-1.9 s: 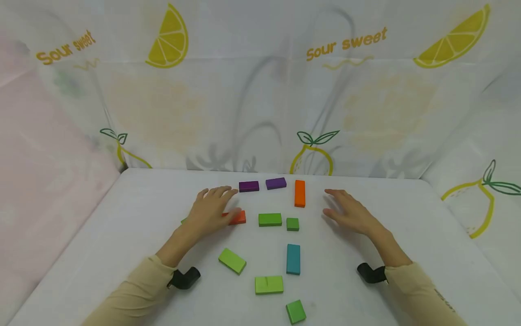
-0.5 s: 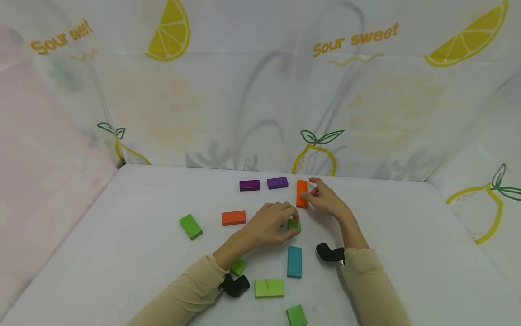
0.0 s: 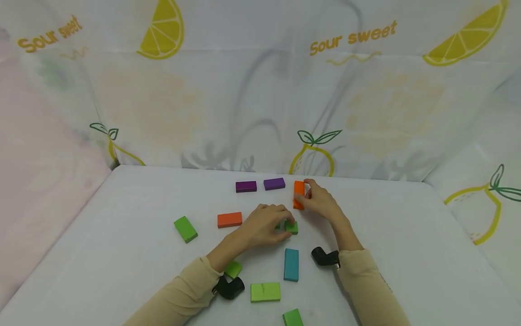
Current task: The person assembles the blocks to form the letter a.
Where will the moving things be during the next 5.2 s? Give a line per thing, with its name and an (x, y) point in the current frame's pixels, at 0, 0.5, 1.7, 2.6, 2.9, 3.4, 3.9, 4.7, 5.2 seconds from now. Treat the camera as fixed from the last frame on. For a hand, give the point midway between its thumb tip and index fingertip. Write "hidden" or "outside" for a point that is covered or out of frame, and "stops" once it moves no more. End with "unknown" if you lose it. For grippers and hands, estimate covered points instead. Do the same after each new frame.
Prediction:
long bright orange block: (299, 194) (299, 194) (299, 197) (297, 199) (296, 200) (293, 202) stops
right hand: (296, 189) (295, 188) (295, 193) (293, 193) (291, 195) (289, 197) stops

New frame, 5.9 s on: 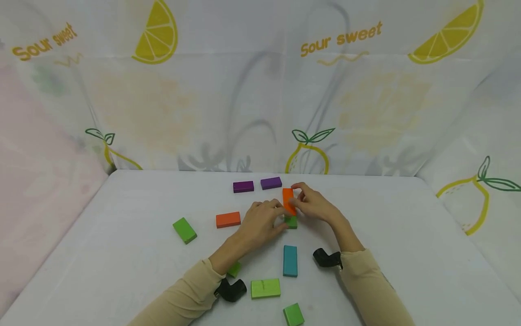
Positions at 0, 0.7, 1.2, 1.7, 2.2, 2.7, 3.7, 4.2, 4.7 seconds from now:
green rectangular block: hidden (264, 222) (264, 222) (264, 222) (266, 222) (269, 223) (275, 223) stops
left hand: (284, 223) (267, 223) (265, 224) (266, 224) (267, 224) (271, 225) (275, 225) stops
right hand: (286, 196) (285, 212) stops

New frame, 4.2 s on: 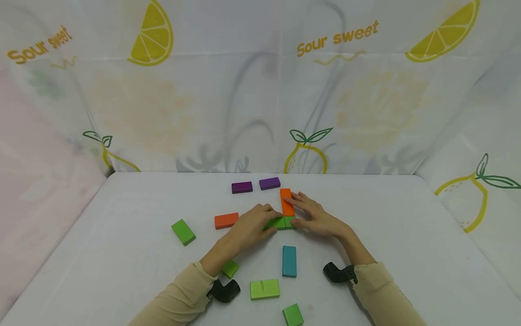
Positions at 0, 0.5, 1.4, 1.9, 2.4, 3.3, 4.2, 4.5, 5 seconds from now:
left hand: (275, 226) (276, 225) (276, 225) (276, 225) (276, 225) (268, 222) (233, 216) stops

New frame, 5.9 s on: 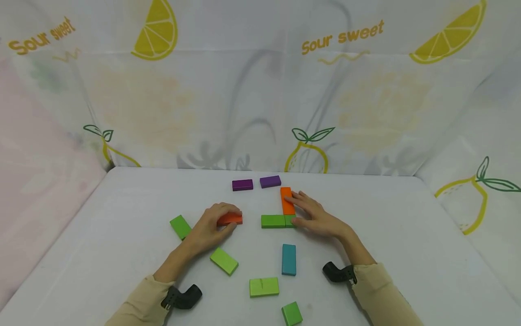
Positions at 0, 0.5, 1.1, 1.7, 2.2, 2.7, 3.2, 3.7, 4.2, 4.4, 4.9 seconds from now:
red-orange rectangular block: (230, 218) (231, 218) (233, 218) (239, 218) (241, 219) (242, 220) (243, 221) (244, 220) stops
left hand: (233, 220) (233, 219) (233, 220) (236, 221) (238, 223) (239, 225) (240, 226) (242, 226) stops

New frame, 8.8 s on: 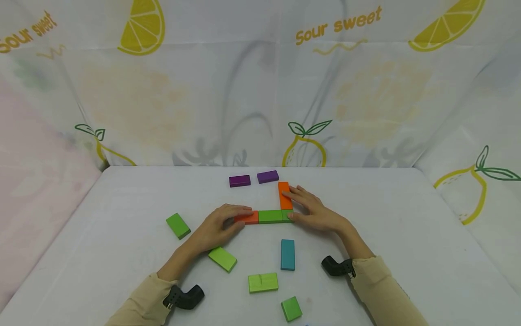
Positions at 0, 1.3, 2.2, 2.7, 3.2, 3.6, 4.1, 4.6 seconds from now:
left hand: (243, 220) (253, 186) (265, 178) (264, 180) (263, 181) (263, 182) (262, 183) (260, 186)

